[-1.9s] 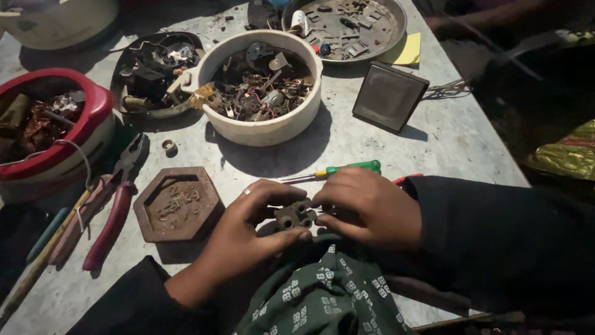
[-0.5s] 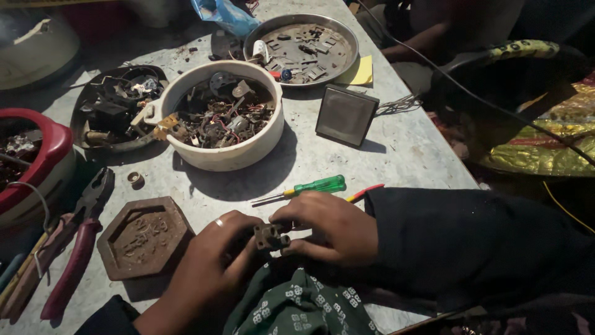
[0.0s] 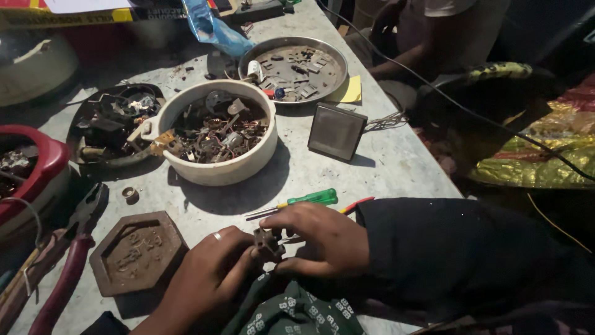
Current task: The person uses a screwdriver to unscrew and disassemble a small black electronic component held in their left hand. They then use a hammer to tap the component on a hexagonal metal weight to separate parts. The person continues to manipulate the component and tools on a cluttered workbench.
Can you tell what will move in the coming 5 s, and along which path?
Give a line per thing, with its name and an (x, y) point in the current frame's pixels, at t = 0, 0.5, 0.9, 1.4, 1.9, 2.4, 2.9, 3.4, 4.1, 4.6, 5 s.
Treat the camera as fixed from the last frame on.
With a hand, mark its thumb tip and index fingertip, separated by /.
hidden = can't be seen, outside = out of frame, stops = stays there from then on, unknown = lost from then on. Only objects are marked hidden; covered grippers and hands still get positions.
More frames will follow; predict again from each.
small black electrical component: (268, 245) (273, 224) (260, 235) (200, 223) (188, 220) (175, 216) (160, 212) (130, 235) (136, 244) (136, 238) (138, 237)
dark metal claw hammer: hidden hidden hidden (278, 291) (278, 291) (278, 291) (278, 291) (227, 291) (180, 298) (121, 240) (104, 247)
red and yellow needle-nose pliers: (353, 206) (353, 206) (353, 206) (310, 233) (324, 234) (335, 236) (351, 189) stops
left hand: (255, 255)/(257, 243) (255, 249)/(248, 232) (251, 255)/(252, 226) (203, 229)/(192, 204) (280, 330)/(305, 300) (245, 304)/(267, 274) (175, 227)/(175, 189) (127, 253)/(118, 221) (136, 259)/(129, 232) (131, 254)/(123, 232) (132, 253)/(123, 230)
right hand: (285, 268)/(270, 226) (291, 244)/(270, 214) (284, 243)/(273, 219) (314, 253)/(308, 231) (350, 268)/(333, 217) (379, 276)/(340, 206) (335, 276)/(314, 244) (307, 276)/(284, 249) (277, 272)/(248, 222) (250, 240)/(204, 181) (236, 241)/(206, 187)

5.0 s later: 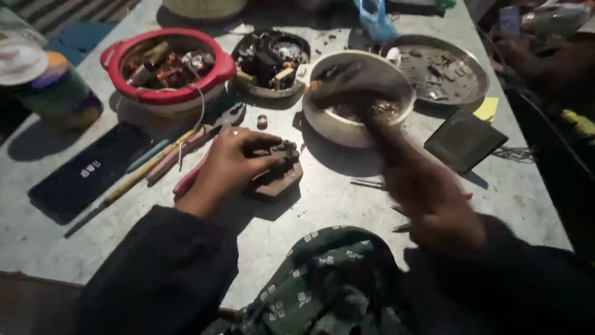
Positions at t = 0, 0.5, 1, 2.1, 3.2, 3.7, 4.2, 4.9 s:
dark metal claw hammer: (379, 128) (393, 115) (339, 161) (360, 144) (356, 156) (367, 159) (377, 162) (357, 147)
right hand: (381, 186)/(381, 131) (393, 170)/(388, 110) (353, 196)/(334, 149) (367, 184)/(351, 135) (365, 204)/(348, 154) unknown

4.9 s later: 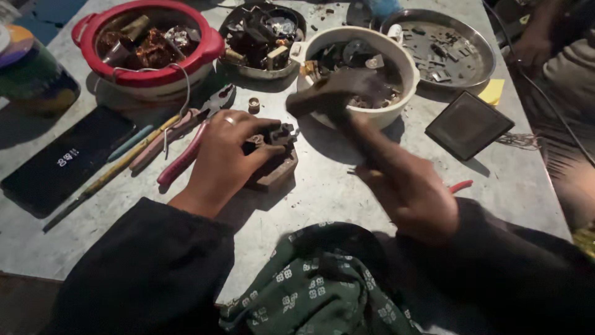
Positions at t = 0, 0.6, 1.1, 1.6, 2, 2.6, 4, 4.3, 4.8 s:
small black electrical component: (282, 136) (277, 134) (281, 148) (329, 172) (329, 177) (332, 183) (334, 189) (332, 180) (340, 181)
dark metal claw hammer: (358, 135) (351, 146) (331, 158) stops
left hand: (274, 153)/(271, 129) (274, 149)/(271, 122) (298, 163)/(293, 130) (319, 194)/(325, 158) (324, 196)/(334, 161) (321, 198)/(332, 168) (333, 208)/(345, 161) (332, 203)/(341, 154) (336, 204)/(341, 159)
right hand: (355, 178)/(346, 120) (361, 178)/(344, 127) (353, 178)/(345, 137) (343, 191)/(346, 174) (347, 190)/(349, 184) (351, 200)/(351, 189) (355, 204)/(356, 192) (354, 196)/(354, 180) (374, 198)/(369, 176)

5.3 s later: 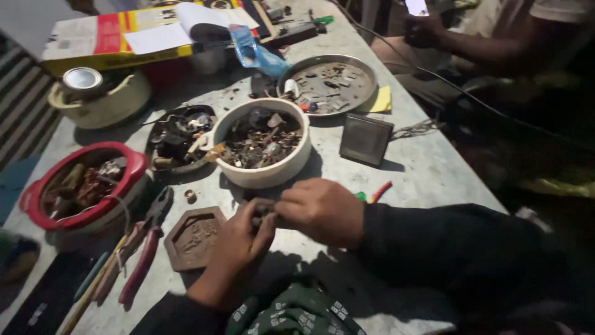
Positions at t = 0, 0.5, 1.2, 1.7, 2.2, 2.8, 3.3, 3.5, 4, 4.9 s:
small black electrical component: (263, 212) (274, 212) (262, 216) (263, 207) (269, 210) (266, 218) (260, 223) (268, 215) (264, 213) (300, 230)
left hand: (275, 218)/(271, 207) (279, 227)/(272, 193) (260, 215)/(275, 213) (271, 222)/(262, 186) (279, 231)/(264, 190) (280, 231)/(267, 199) (246, 207)/(262, 210) (254, 206)/(268, 211) (264, 206)/(272, 205) (306, 247)/(301, 217)
right hand: (286, 224)/(281, 211) (288, 220)/(284, 215) (274, 225)/(273, 213) (281, 223)/(276, 204) (287, 221)/(282, 203) (288, 225)/(281, 212) (286, 216)/(286, 205) (299, 172)/(296, 176) (361, 169)/(353, 165) (319, 232)/(314, 219)

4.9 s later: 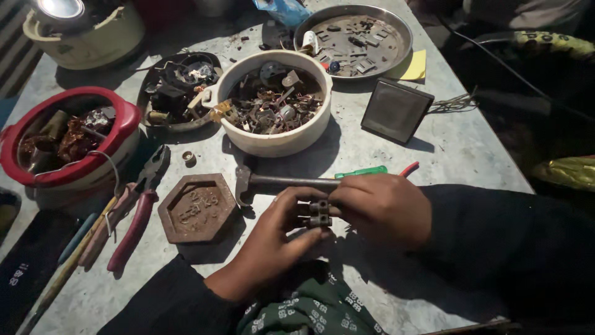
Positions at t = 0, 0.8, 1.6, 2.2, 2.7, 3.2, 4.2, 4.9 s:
small black electrical component: (318, 213) (321, 210) (328, 228) (333, 254) (329, 268) (332, 264) (321, 234) (324, 236)
left hand: (324, 233)/(320, 198) (320, 229)/(322, 197) (328, 251)/(326, 213) (329, 275)/(327, 221) (323, 284)/(321, 251) (321, 273)/(326, 250) (322, 253)/(320, 219) (325, 256)/(324, 230)
right hand: (341, 218)/(337, 203) (339, 215)/(340, 201) (343, 225)/(331, 211) (354, 251)/(336, 231) (355, 265)/(338, 249) (361, 272)/(342, 251) (344, 240)/(340, 217) (346, 237)/(341, 224)

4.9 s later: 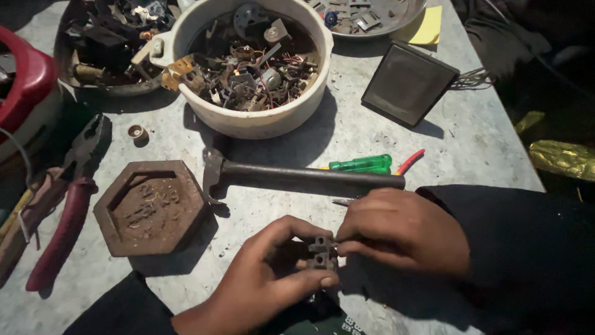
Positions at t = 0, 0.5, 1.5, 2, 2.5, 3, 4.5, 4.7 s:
small black electrical component: (322, 254) (316, 252) (319, 258) (306, 247) (128, 202) (104, 226) (137, 218) (144, 212)
dark metal claw hammer: (297, 179) (297, 179) (297, 179) (297, 179) (286, 176) (289, 160) (296, 156) (285, 167)
left hand: (323, 280)/(321, 243) (323, 278)/(315, 243) (319, 256)/(327, 249) (316, 255)/(321, 240) (164, 225)/(137, 178) (119, 229)/(119, 189) (166, 238)/(148, 183) (168, 234)/(146, 181)
right hand: (350, 257)/(345, 240) (351, 262)/(341, 230) (363, 263)/(341, 241) (352, 250)/(331, 227) (323, 209)/(318, 169) (331, 213)/(320, 180) (342, 231)/(303, 177) (332, 235)/(299, 186)

